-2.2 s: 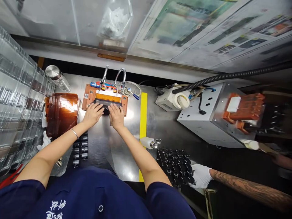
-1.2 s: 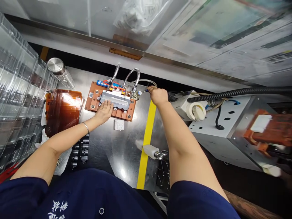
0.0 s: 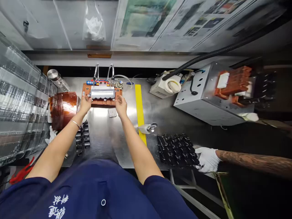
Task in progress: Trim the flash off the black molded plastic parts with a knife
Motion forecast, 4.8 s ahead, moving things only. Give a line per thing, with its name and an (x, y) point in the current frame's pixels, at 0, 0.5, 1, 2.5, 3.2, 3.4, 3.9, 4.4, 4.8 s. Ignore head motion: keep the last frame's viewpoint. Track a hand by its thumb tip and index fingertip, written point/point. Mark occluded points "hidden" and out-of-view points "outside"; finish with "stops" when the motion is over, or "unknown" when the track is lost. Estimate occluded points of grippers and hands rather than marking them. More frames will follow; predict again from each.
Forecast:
black molded plastic part with gray strip: (103, 94) (104, 107) (98, 147) (103, 172) (101, 175) (85, 153) (97, 154) (98, 155) (99, 157)
left hand: (92, 100)/(88, 97) (100, 110)/(97, 109) (89, 158)/(89, 148) (101, 172)/(99, 157) (100, 174)/(95, 158) (83, 157)/(81, 145) (81, 167)/(70, 146) (82, 170)/(70, 151) (83, 171)/(71, 152)

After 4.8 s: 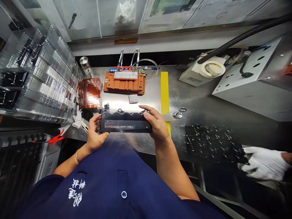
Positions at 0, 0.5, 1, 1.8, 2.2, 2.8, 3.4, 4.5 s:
black molded plastic part with gray strip: (125, 121) (125, 122) (126, 123) (104, 140) (56, 178) outside outside outside
left hand: (110, 130)/(100, 115) (110, 119)/(105, 111) (112, 120)/(106, 113) (78, 149)/(81, 139) (29, 198)/(38, 188) outside outside outside
right hand: (142, 113)/(139, 107) (140, 114)/(138, 108) (141, 115)/(138, 110) (115, 119)/(110, 117) (61, 153)/(62, 151) outside outside outside

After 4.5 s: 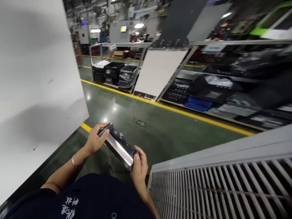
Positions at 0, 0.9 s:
black molded plastic part with gray strip: (119, 147) (152, 98)
left hand: (108, 131)/(108, 126) (149, 88)/(149, 88)
right hand: (136, 155)/(134, 148) (164, 102)/(162, 105)

